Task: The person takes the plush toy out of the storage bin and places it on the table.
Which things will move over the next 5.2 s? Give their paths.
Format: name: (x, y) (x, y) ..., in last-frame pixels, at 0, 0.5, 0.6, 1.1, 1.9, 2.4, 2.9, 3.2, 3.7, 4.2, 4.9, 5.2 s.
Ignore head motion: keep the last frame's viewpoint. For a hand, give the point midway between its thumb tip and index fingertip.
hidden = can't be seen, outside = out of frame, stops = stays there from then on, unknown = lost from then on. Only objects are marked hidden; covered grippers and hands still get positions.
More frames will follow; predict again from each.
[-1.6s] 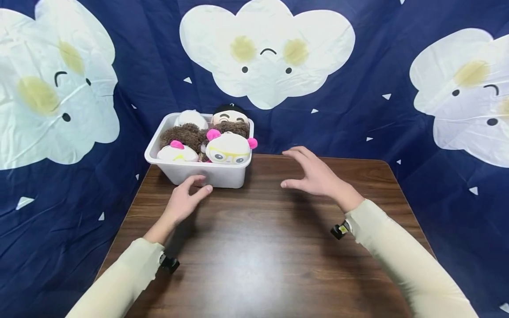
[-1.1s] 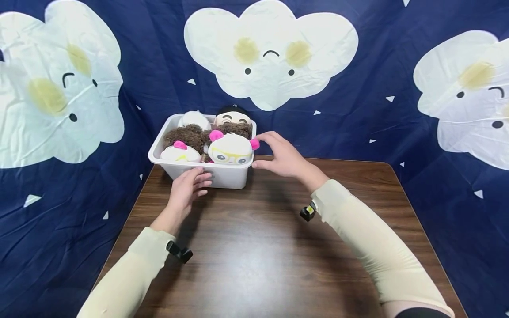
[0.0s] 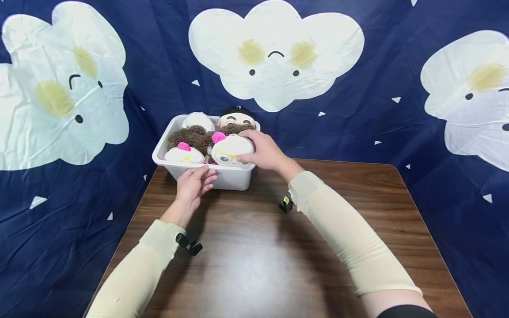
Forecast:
pink and white panda plush with yellow glasses: (231, 153) (227, 152) (227, 151) (228, 146) (245, 122) (282, 130) (276, 143) (273, 144) (272, 144) (265, 144) stops
right hand: (231, 147) (227, 143) (226, 140) (228, 132) (260, 101) (293, 113) (285, 130) (281, 134) (282, 132) (281, 129) (243, 122) (228, 121)

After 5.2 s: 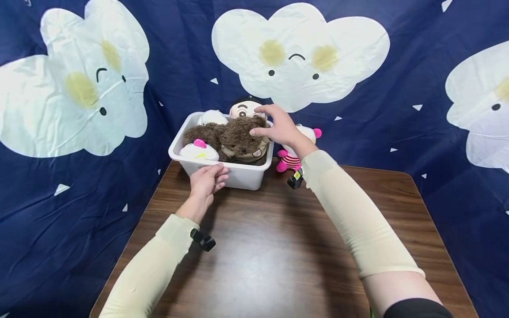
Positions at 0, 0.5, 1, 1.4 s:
right hand: (246, 120) (238, 128) stops

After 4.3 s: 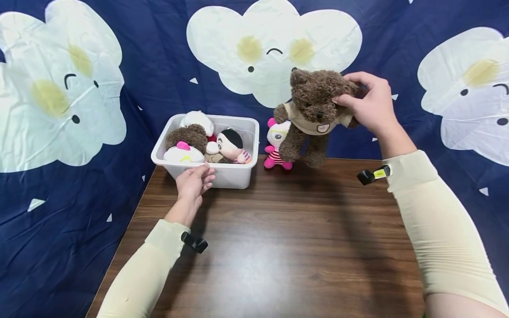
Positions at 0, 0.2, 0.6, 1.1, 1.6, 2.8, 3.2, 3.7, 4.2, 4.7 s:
brown teddy bear in a beige shirt: (314, 117) (322, 125) (330, 135) (325, 143) (323, 148) stops
right hand: (331, 89) (339, 97) (343, 109) (339, 121) (335, 126) (322, 118) (279, 120) (231, 127) (219, 132) (219, 137)

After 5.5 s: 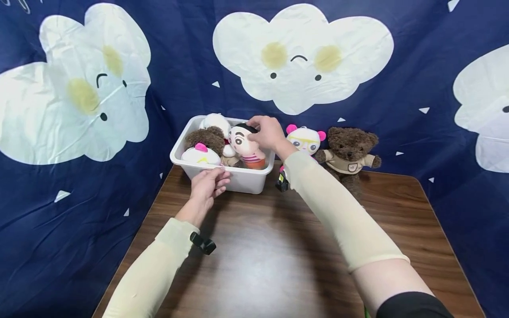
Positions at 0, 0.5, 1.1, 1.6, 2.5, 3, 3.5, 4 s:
Shin-chan boy plush doll in a striped shirt: (247, 146) (250, 129) (292, 124) (334, 133) (408, 150) (403, 168) (398, 170) (397, 169)
right hand: (240, 130) (252, 112) (301, 106) (349, 117) (429, 142) (419, 158) (413, 161) (405, 157)

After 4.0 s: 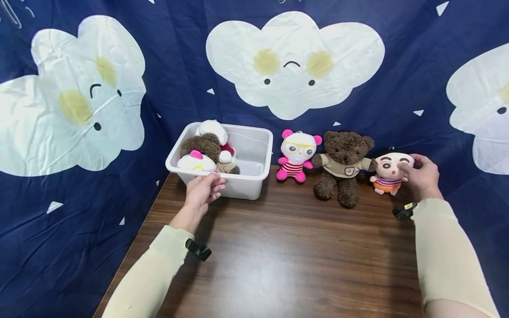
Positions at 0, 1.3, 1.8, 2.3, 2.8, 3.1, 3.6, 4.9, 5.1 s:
right hand: (401, 159) (355, 132) (270, 133) (209, 148) (192, 158) (192, 160) (192, 158) (195, 158) (196, 156)

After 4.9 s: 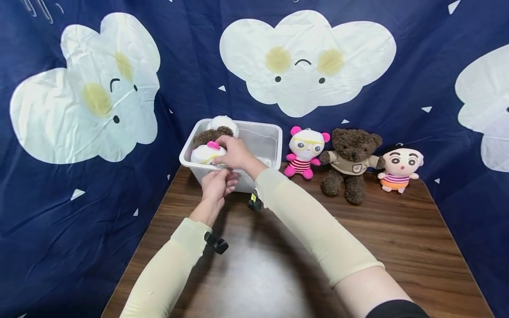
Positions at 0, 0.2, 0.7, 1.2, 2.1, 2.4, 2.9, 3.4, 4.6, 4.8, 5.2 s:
pink and white panda plush with yellow glasses: (208, 155) (208, 156) (217, 152) (229, 146) (301, 131) (313, 143) (307, 166) (305, 173) (303, 172) (301, 168) (301, 168)
right hand: (207, 153) (208, 151) (215, 142) (230, 133) (311, 115) (324, 130) (315, 157) (312, 165) (310, 157) (307, 152) (306, 147)

